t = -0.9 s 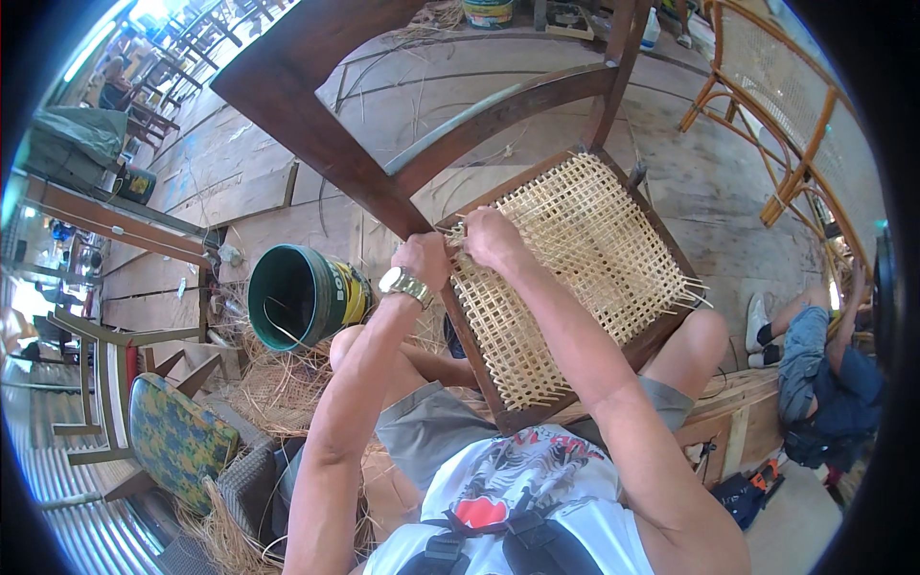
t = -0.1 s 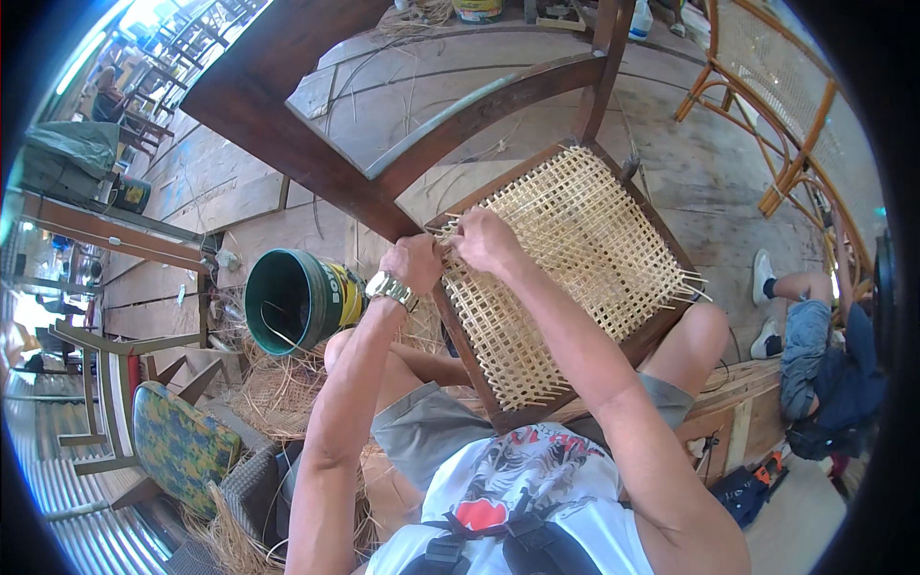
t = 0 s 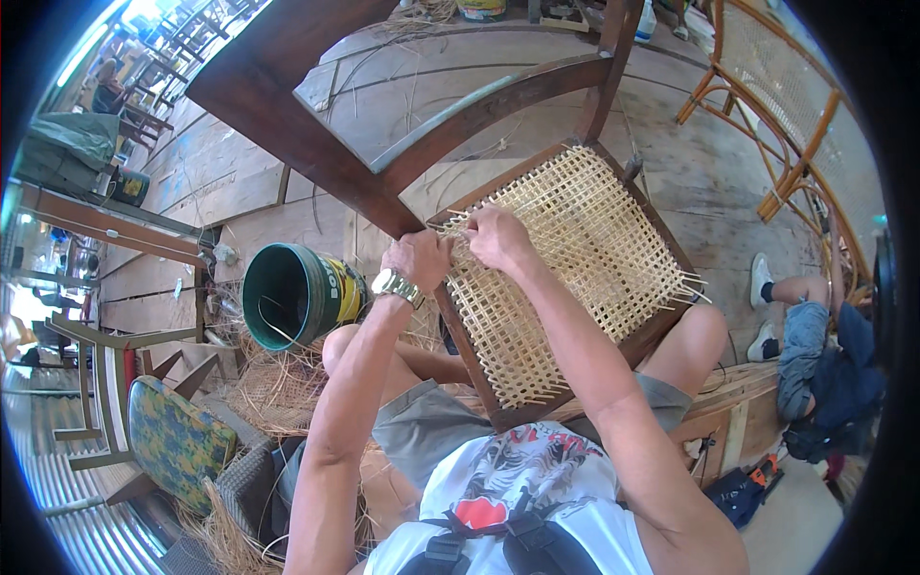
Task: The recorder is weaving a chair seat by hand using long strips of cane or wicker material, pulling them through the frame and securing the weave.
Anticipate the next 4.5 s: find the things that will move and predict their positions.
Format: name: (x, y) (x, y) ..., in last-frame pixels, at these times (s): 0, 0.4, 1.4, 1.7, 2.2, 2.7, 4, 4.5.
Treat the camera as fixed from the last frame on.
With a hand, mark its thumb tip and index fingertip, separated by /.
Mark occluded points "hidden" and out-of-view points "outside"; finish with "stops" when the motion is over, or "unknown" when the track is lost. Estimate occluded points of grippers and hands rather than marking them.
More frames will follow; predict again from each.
left hand: (442, 245)/(434, 249) (421, 253)/(406, 252) (417, 250)/(416, 247) (417, 254)/(417, 251) (417, 251)/(415, 249) (418, 253)/(416, 250) (403, 247)/(385, 261) (404, 249)/(392, 260)
right hand: (464, 236)/(473, 232) (465, 248)/(462, 239) (454, 231)/(459, 227) (470, 230)/(469, 223) (445, 224)/(452, 224) (458, 234)/(463, 229) (456, 247)/(458, 242) (450, 237)/(452, 208)

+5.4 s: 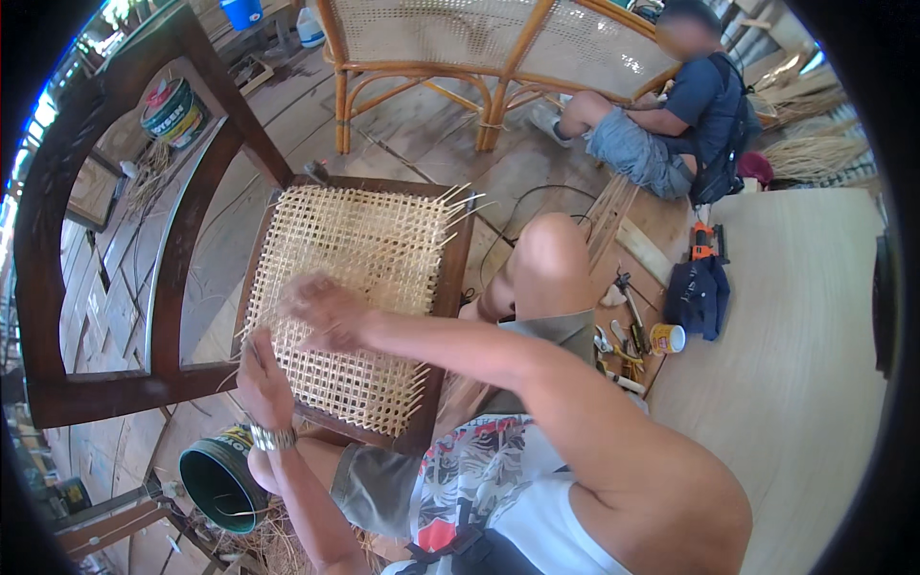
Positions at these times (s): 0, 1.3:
short cane strand: (257, 349) (490, 180)
left hand: (260, 338)/(263, 335) (494, 192)/(477, 184)
right hand: (303, 343)/(279, 305) (627, 372)/(631, 335)

